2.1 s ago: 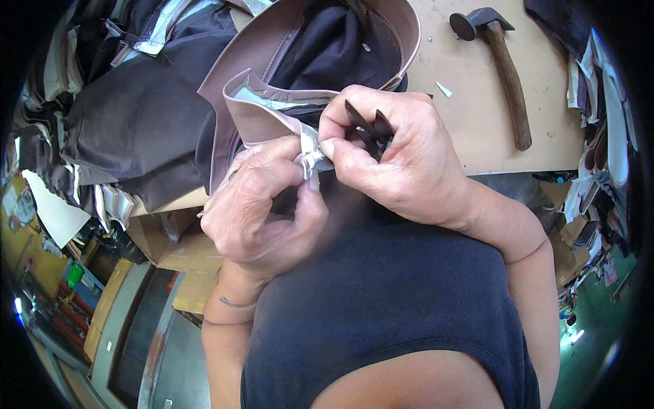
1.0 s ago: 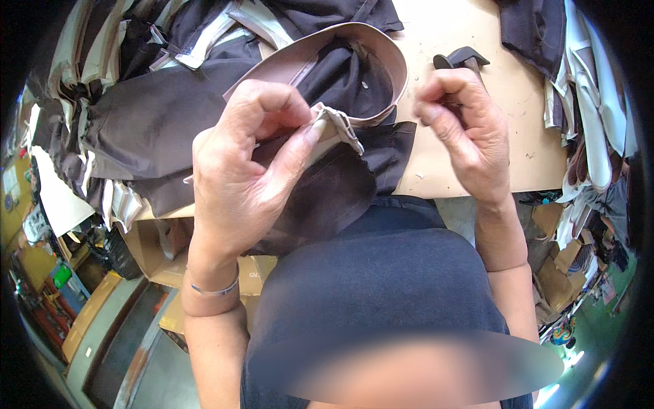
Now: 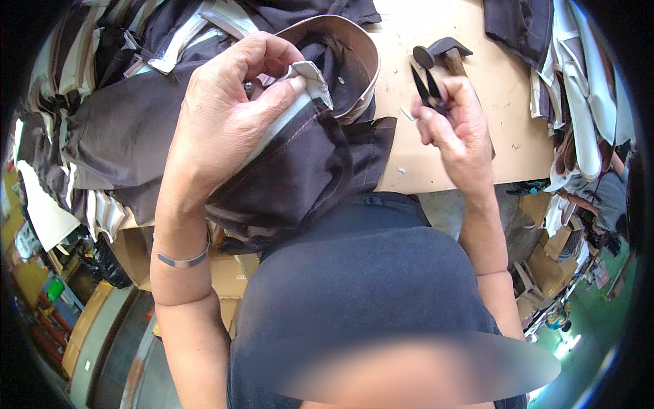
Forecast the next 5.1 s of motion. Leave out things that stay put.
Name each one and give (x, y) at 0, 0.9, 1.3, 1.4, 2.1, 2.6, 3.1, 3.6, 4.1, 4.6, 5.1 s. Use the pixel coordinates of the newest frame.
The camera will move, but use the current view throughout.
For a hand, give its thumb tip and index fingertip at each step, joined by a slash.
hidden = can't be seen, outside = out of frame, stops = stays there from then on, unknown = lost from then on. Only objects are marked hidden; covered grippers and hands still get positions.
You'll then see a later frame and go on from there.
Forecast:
dark fabric bag lining with pink leather trim: (307, 133) (296, 137) (296, 138) (296, 139) (300, 144) (301, 146) (308, 145) (351, 157) (370, 165) (356, 156) (338, 145)
black thread snips: (434, 98) (351, 101) (354, 100) (352, 100) (364, 123) (362, 127) (364, 118) (419, 127) (445, 139) (453, 110) (453, 110)
left hand: (300, 81)/(296, 68) (295, 72)/(300, 62) (293, 79)/(307, 45) (291, 80)/(305, 46) (300, 77)/(310, 65) (311, 77)/(320, 66) (324, 82)/(328, 78) (397, 104)/(391, 103) (407, 121)/(401, 113) (359, 144)/(346, 125) (303, 152)/(288, 141)
right hand: (423, 111)/(425, 100) (335, 117)/(347, 78) (339, 114)/(351, 74) (337, 116)/(349, 74) (348, 89)/(336, 105) (351, 84)/(341, 112) (356, 82)/(345, 112) (422, 96)/(400, 117) (442, 124)/(432, 129) (419, 147)/(417, 106) (429, 126)/(415, 108)

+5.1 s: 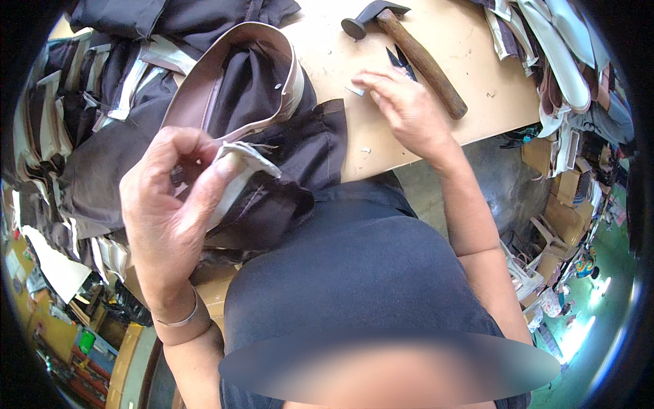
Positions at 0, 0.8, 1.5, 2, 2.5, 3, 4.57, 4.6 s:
dark fabric bag lining with pink leather trim: (261, 143) (226, 166) (197, 203) (200, 200) (184, 204) (183, 196) (199, 196) (199, 196)
left hand: (228, 160)/(213, 154) (190, 196)/(192, 184) (187, 234)/(190, 224) (210, 244)/(198, 232) (205, 238)/(199, 230) (188, 214)/(194, 225) (205, 227)/(205, 216) (202, 230)/(205, 215)
right hand: (381, 96)/(360, 82) (272, 134)/(248, 114) (200, 254)/(195, 209) (210, 235)/(192, 207) (200, 206)/(193, 200) (204, 198)/(193, 191) (218, 191)/(210, 188) (218, 192)/(211, 188)

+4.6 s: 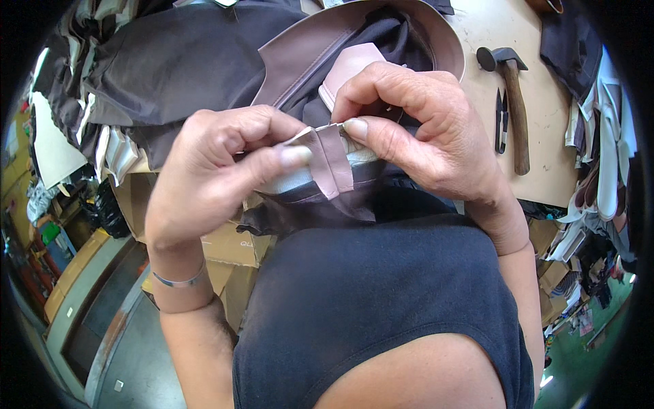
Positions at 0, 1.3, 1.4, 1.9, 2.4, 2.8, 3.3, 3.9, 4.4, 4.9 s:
left hand: (305, 157)/(307, 141) (313, 133)/(308, 105) (311, 132)/(306, 105) (307, 136)/(306, 106) (304, 147)/(307, 123) (298, 161)/(310, 154) (303, 153)/(312, 140) (310, 168)/(315, 159) (320, 178)/(312, 149) (332, 172)/(319, 170)
right hand: (358, 125)/(346, 116) (360, 116)/(345, 100) (365, 112)/(343, 98) (356, 126)/(344, 106) (358, 117)/(345, 110) (346, 134)/(346, 138) (344, 144)/(345, 136) (336, 159)/(351, 153) (351, 167)/(369, 157) (346, 178)/(357, 161)

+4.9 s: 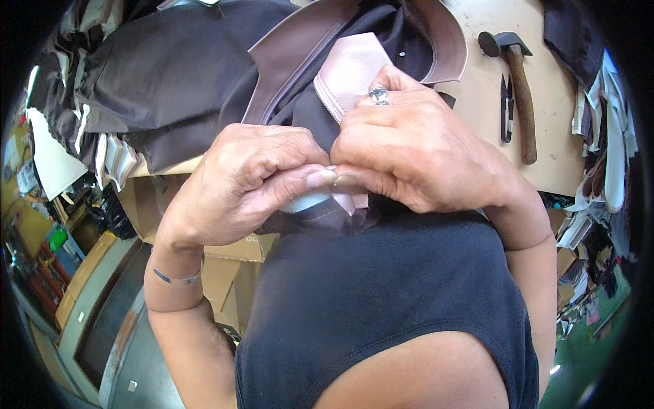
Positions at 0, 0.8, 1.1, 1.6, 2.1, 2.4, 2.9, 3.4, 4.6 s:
dark fabric bag lining with pink leather trim: (322, 115) (361, 112) (94, 123) (354, 17) (325, 12) (315, 19) (314, 21) (322, 16) outside
wooden-handled hammer: (521, 89) (521, 89) (521, 89) (519, 89) (507, 73) (511, 72) (485, 97) (477, 133) (533, 123)
left hand: (327, 179)/(314, 176) (296, 73)/(295, 51) unknown
right hand: (342, 185)/(354, 165) (357, 261)/(359, 244) (379, 176)/(358, 175) (507, 97)/(517, 80) (498, 86)/(507, 41) (497, 95)/(513, 57) (493, 112)/(483, 73) (485, 143)/(480, 110) (373, 88)/(367, 71)

